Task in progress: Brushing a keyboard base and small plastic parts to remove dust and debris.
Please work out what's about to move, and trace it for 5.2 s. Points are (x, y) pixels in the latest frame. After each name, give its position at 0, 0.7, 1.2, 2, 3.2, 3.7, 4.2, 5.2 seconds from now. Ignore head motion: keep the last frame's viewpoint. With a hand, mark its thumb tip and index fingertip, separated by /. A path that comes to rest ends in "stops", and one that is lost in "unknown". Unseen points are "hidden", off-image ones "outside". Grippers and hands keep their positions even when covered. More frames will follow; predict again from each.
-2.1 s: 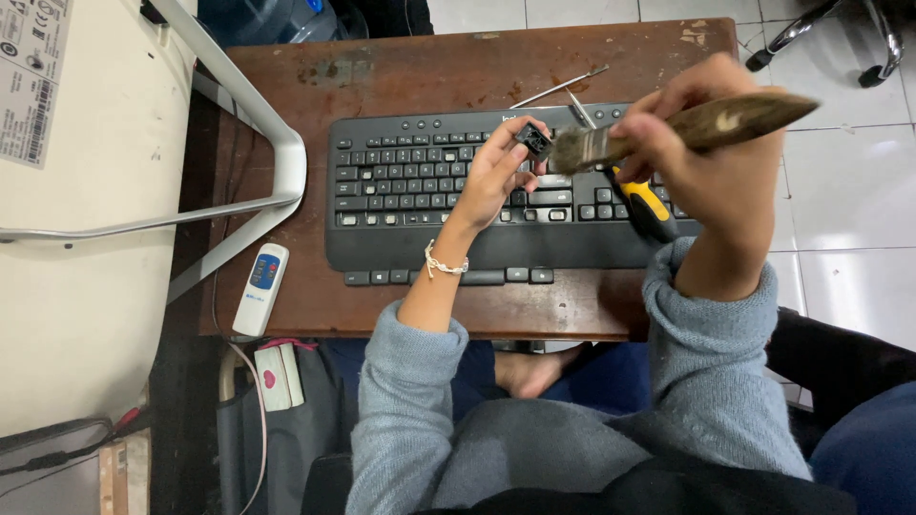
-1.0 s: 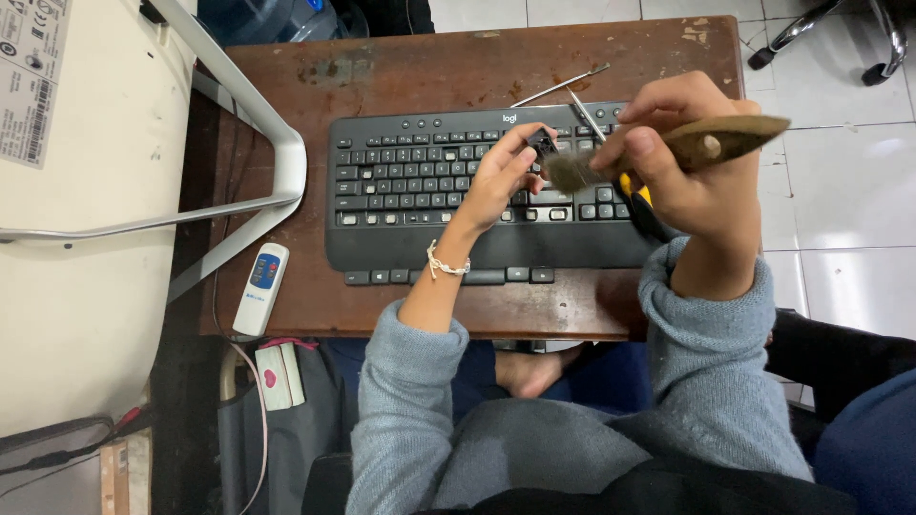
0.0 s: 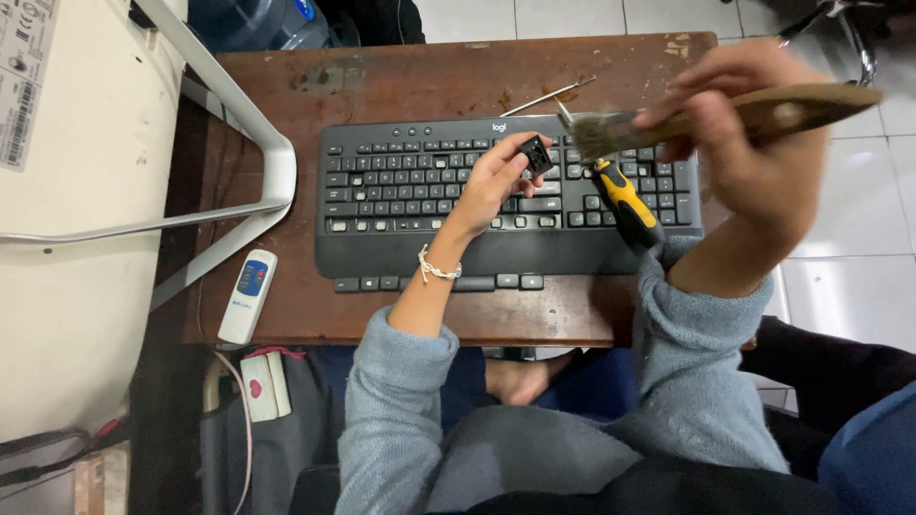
wooden-handled paintbrush: (727, 120) (663, 148) (657, 153) (646, 147) (658, 156) (659, 148) (657, 154) (657, 144)
right hand: (692, 95)/(689, 84) (616, 142)/(614, 128) (613, 144)/(609, 133) (614, 145)/(595, 133) (620, 152)/(610, 137) (628, 147)/(611, 128) stops

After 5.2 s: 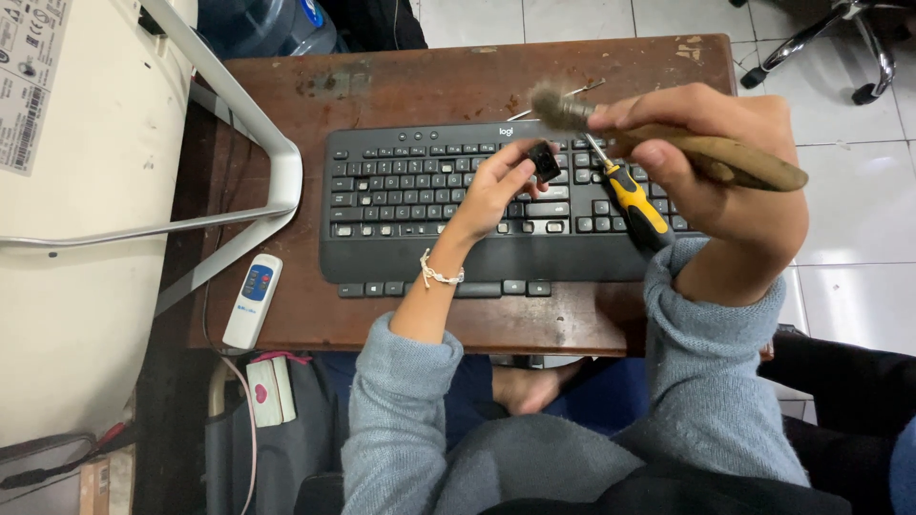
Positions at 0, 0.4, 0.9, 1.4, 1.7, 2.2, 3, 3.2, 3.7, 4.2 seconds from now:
wooden-handled paintbrush: (668, 145) (670, 146) (666, 157) (663, 175) (660, 167) (661, 178) (670, 162) (668, 149) (672, 156) (660, 153)
right hand: (638, 145)/(618, 129) (639, 146)/(619, 130) (634, 152)/(617, 138) (621, 183)/(604, 156) (626, 178)/(599, 152) (621, 183)/(600, 162) (629, 161)/(612, 140) (638, 146)/(618, 129) (630, 151)/(616, 137) (623, 149)/(613, 134)

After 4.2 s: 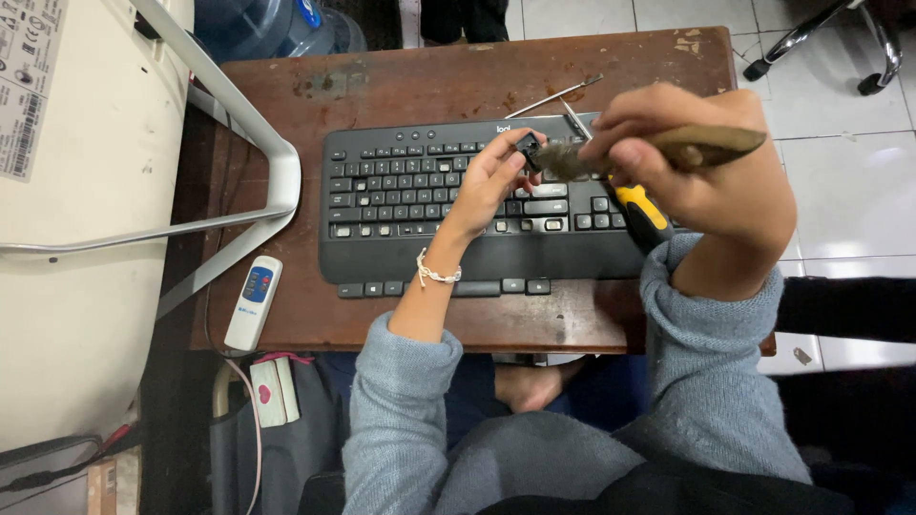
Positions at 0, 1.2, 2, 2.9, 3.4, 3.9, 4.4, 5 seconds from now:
wooden-handled paintbrush: (654, 149) (642, 155) (658, 153) (649, 162) (649, 165) (648, 165) (642, 168) (645, 160)
right hand: (616, 145)/(606, 130) (610, 164)/(583, 142) (620, 149)/(606, 133) (615, 162)/(594, 142) (612, 168)/(593, 149) (613, 168)/(593, 144) (608, 173)/(584, 151) (614, 162)/(586, 143)

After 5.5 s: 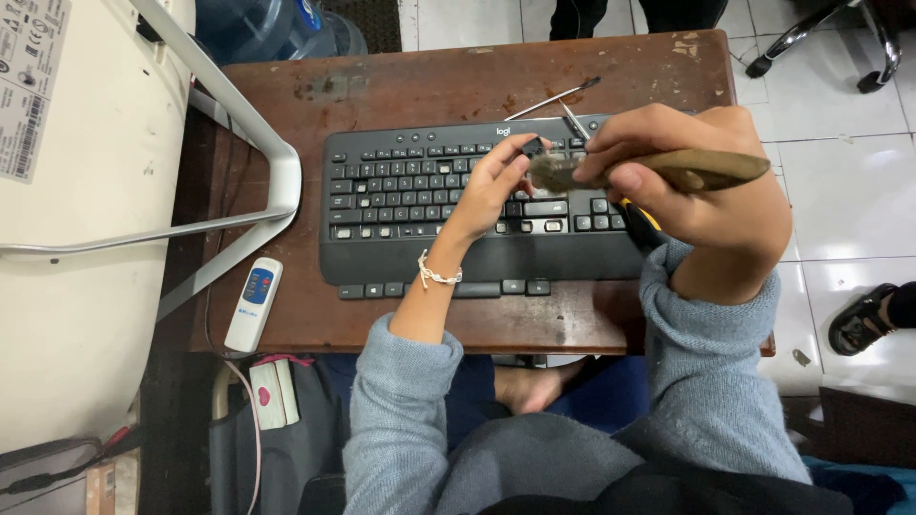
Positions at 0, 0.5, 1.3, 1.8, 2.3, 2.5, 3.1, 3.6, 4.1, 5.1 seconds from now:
wooden-handled paintbrush: (651, 167) (655, 148) (641, 145) (631, 172) (646, 144) (650, 143) (636, 166) (639, 170) (637, 150) (611, 163)
black plastic keycap: (532, 149) (537, 159) (539, 161) (533, 151) (541, 167) (540, 167) (518, 152) (526, 162) (535, 172) (521, 166)
left hand: (526, 159)/(542, 141) (527, 160)/(543, 142) (528, 160)/(545, 140) (523, 156)/(540, 139) (527, 161)/(543, 143) (527, 160)/(542, 141) (511, 150)/(535, 141) (557, 190)/(547, 163) (544, 174)/(542, 156) (540, 169)/(541, 143)
right hand: (613, 169)/(594, 151) (619, 144)/(606, 129) (612, 143)/(589, 131) (597, 172)/(576, 152) (615, 138)/(599, 124) (619, 133)/(604, 120) (598, 170)/(584, 150) (603, 175)/(585, 151) (596, 151)/(592, 130) (577, 164)/(571, 141)

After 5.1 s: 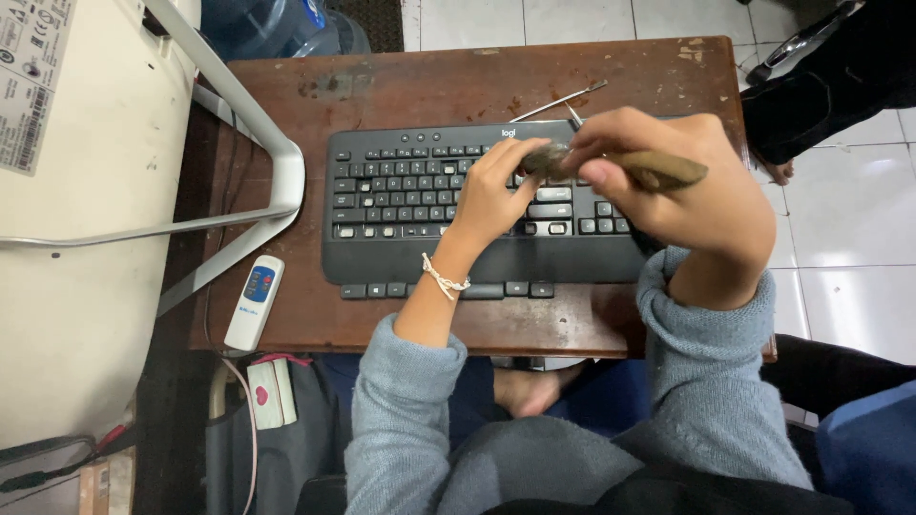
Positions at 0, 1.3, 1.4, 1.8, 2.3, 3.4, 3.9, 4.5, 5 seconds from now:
wooden-handled paintbrush: (621, 163) (632, 146) (640, 138) (611, 158) (601, 191) (593, 187) (600, 166) (609, 167) (608, 168)
black plastic keycap: (527, 166) (530, 153) (535, 150) (526, 150) (532, 145) (534, 143) (521, 149) stops
left hand: (546, 169)/(547, 144) (544, 165)/(533, 146) (545, 164)/(530, 145) stops
right hand: (588, 164)/(581, 141) (594, 148)/(585, 134) (598, 136)/(594, 120) (577, 164)/(570, 142) (576, 200)/(552, 181) (558, 196)/(545, 175) (567, 174)/(555, 155) (573, 174)/(562, 160) (574, 176)/(562, 162)

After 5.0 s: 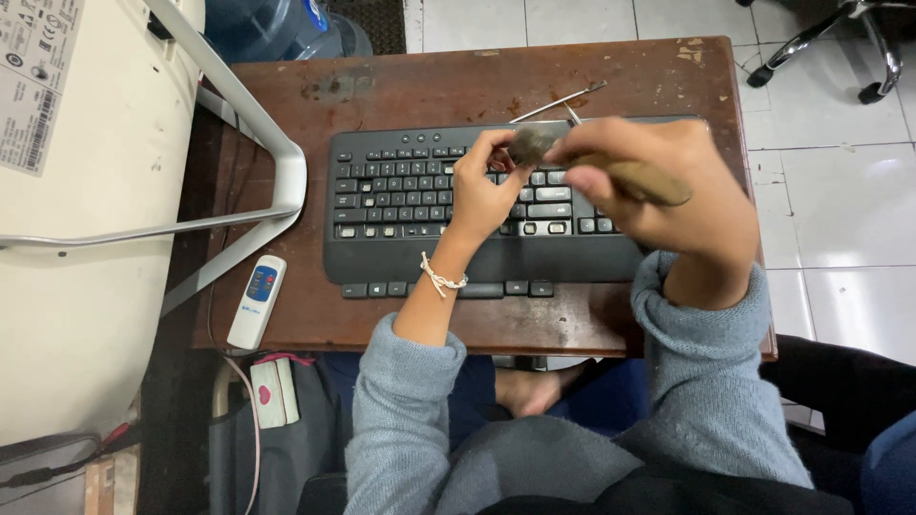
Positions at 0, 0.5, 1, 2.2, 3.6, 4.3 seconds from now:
wooden-handled paintbrush: (603, 167) (598, 169) (595, 176) (594, 174) (564, 185) (566, 174)
right hand: (569, 175)/(558, 161) (565, 177)/(554, 160) (561, 186)/(551, 168) (561, 184)/(552, 162) (532, 196)/(527, 173) (534, 184)/(535, 164)

